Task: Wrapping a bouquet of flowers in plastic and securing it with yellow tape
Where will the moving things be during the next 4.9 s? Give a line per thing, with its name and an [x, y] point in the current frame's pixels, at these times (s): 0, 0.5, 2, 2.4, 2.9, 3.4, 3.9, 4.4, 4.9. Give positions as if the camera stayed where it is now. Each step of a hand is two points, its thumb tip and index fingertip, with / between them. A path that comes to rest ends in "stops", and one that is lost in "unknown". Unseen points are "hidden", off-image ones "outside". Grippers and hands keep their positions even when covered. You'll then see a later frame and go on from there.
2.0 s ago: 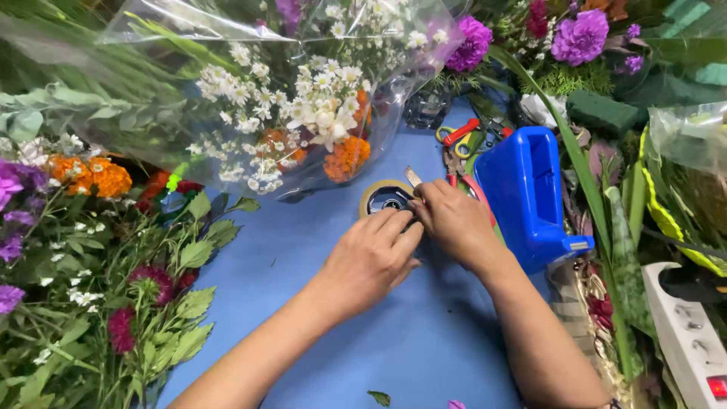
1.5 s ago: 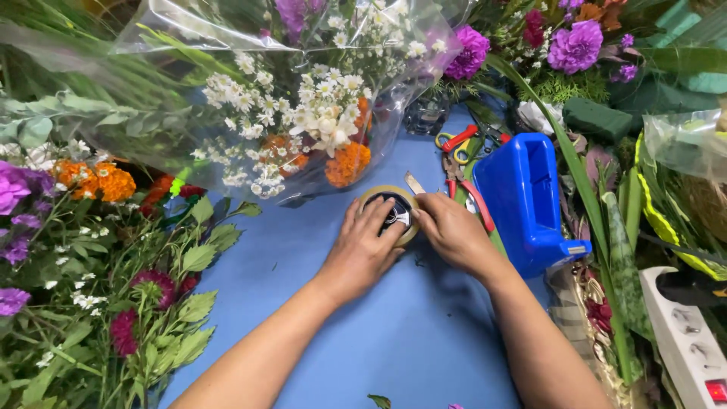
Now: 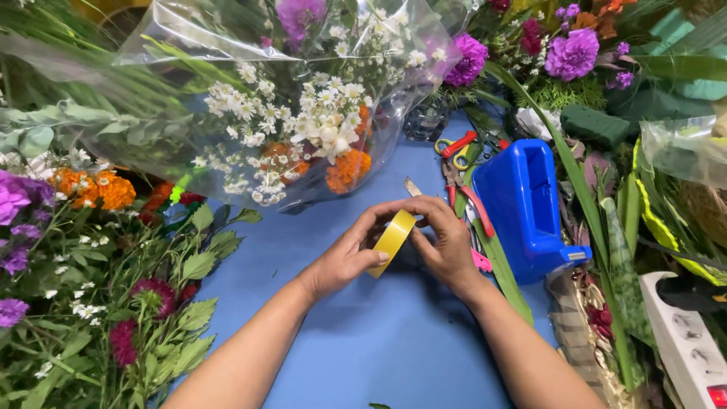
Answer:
left hand: [389, 253]/[403, 203] [393, 241]/[405, 213] [370, 214]/[381, 198] [380, 222]/[390, 215] [387, 223]/[379, 187] [418, 268]/[384, 188] [416, 267]/[387, 193] [413, 283]/[419, 216] [423, 267]/[390, 188]
right hand: [410, 227]/[406, 206] [413, 225]/[415, 209] [428, 218]/[406, 195] [408, 257]/[405, 198] [418, 252]/[413, 198] [412, 246]/[405, 218] [411, 245]/[409, 228] [410, 233]/[411, 239] [410, 232]/[403, 233]

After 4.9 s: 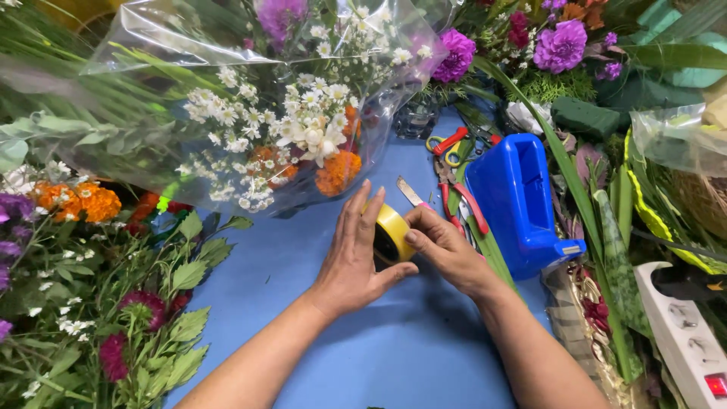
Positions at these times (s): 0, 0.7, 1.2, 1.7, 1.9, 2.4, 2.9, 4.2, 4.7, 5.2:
yellow tape roll: [392, 234] [402, 244] [390, 240] [390, 237] [393, 239] [402, 247] [395, 228] [402, 228] [400, 226] [406, 226]
left hand: [418, 267]/[382, 188] [414, 274]/[407, 210] [402, 251]/[378, 193] [406, 256]/[379, 192] [407, 262]/[384, 196] [414, 269]/[398, 204] [378, 222]/[376, 197] [405, 246]/[401, 206] [400, 245]/[396, 205] [391, 243]/[405, 205]
right hand: [403, 233]/[396, 234] [406, 234]/[402, 239] [402, 241]/[388, 238] [404, 246]/[393, 241] [407, 240]/[395, 239] [408, 235]/[398, 234] [425, 218]/[410, 213] [423, 221]/[408, 205] [427, 215]/[406, 201] [429, 210]/[406, 201]

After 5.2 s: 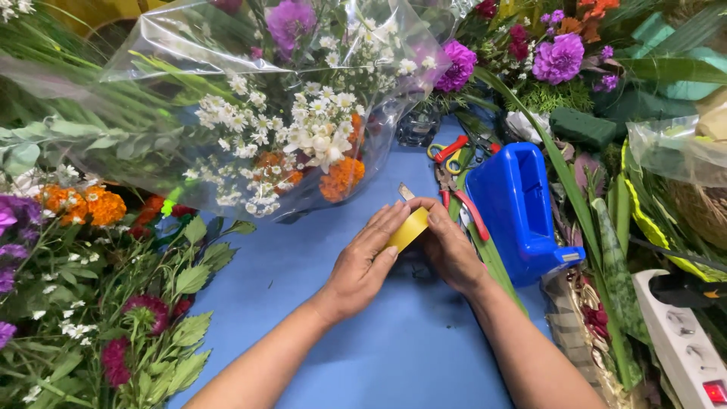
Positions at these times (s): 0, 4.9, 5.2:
yellow tape roll: [408, 231] [396, 241] [395, 243]
right hand: [431, 215]/[408, 206] [416, 228]/[403, 213] [414, 230]/[401, 215]

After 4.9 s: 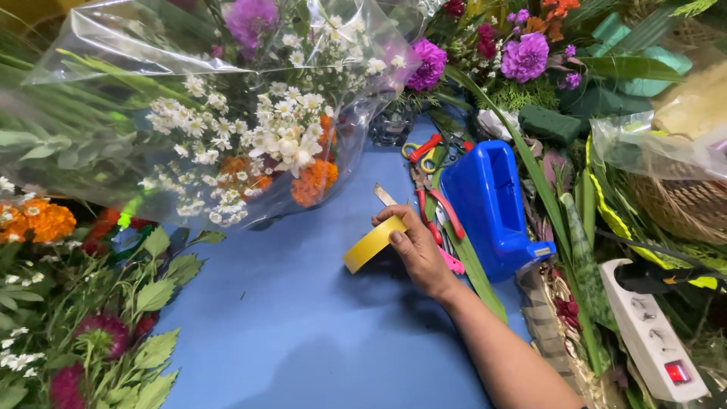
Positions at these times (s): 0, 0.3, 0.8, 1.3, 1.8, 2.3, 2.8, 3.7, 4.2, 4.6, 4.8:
yellow tape roll: [374, 244] [373, 246] [372, 241] [381, 226] [379, 227] [379, 218] [383, 224] [372, 222] [375, 228] [381, 239] [381, 241]
right hand: [393, 231]/[379, 215] [391, 233]/[378, 218] [392, 230]/[377, 217] [405, 212]/[383, 208] [412, 204]/[392, 203] [414, 202]/[389, 193] [395, 215]/[386, 187] [393, 219]/[373, 190] [376, 249]/[379, 189] [385, 239]/[379, 200] [391, 231]/[383, 197]

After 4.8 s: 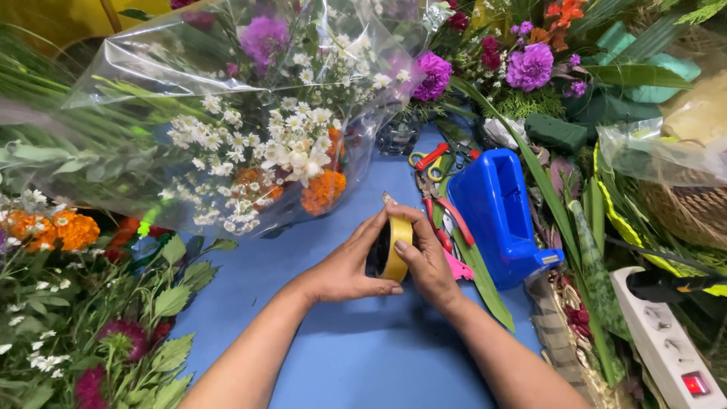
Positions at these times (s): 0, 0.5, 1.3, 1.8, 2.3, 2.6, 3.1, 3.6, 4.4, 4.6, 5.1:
yellow tape roll: [391, 250] [399, 235] [379, 223] [377, 222] [380, 223] [380, 223] [380, 222] [385, 227] [378, 218] [378, 221] [387, 228]
pink utility knife: [451, 261] [435, 243] [419, 224] [414, 238] [405, 250] [405, 250] [405, 250] [405, 250] [406, 231] [416, 228] [412, 249]
red-handled pliers: [437, 204] [437, 204] [437, 204] [437, 204] [434, 198] [434, 196] [443, 176] stops
left hand: [398, 292]/[390, 204] [403, 256]/[398, 212] [382, 242]/[373, 209] [380, 238]/[371, 209] [383, 240]/[375, 213] [384, 240]/[375, 212] [384, 240]/[374, 211] [387, 254]/[383, 207] [373, 240]/[366, 207] [375, 243]/[367, 209] [388, 254]/[382, 208]
right hand: [400, 240]/[392, 206] [416, 229]/[405, 195] [423, 213]/[422, 195] [406, 246]/[420, 230] [428, 230]/[429, 216] [438, 228]/[435, 207] [447, 206]/[443, 193] [422, 207]/[410, 189] [398, 245]/[399, 207] [405, 237]/[411, 204] [401, 239]/[398, 196]

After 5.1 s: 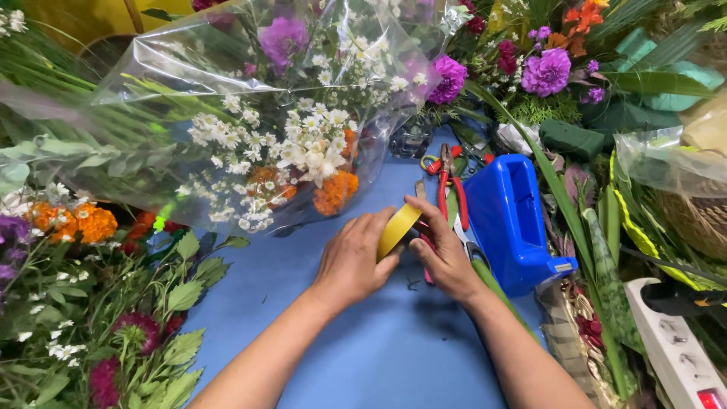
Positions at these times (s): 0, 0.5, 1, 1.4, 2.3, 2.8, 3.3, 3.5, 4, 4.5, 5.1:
yellow tape roll: [399, 229] [407, 225] [417, 225] [422, 225] [414, 229] [415, 230] [419, 232] [419, 232] [406, 231] [402, 238] [399, 242]
left hand: [399, 256]/[394, 210] [398, 248]/[406, 204] [409, 251]/[413, 208] [410, 248]/[413, 208] [407, 240]/[407, 216] [410, 241]/[408, 215] [415, 246]/[418, 219] [415, 243]/[419, 224] [400, 237]/[409, 232] [399, 242]/[405, 233] [395, 244]/[401, 237]
right hand: [413, 241]/[411, 198] [418, 228]/[420, 191] [448, 217]/[431, 192] [461, 207]/[424, 193] [453, 215]/[416, 206] [452, 219]/[419, 207] [450, 210]/[404, 215] [449, 210]/[400, 219] [438, 220]/[415, 209] [417, 233]/[409, 222] [413, 237]/[405, 229]

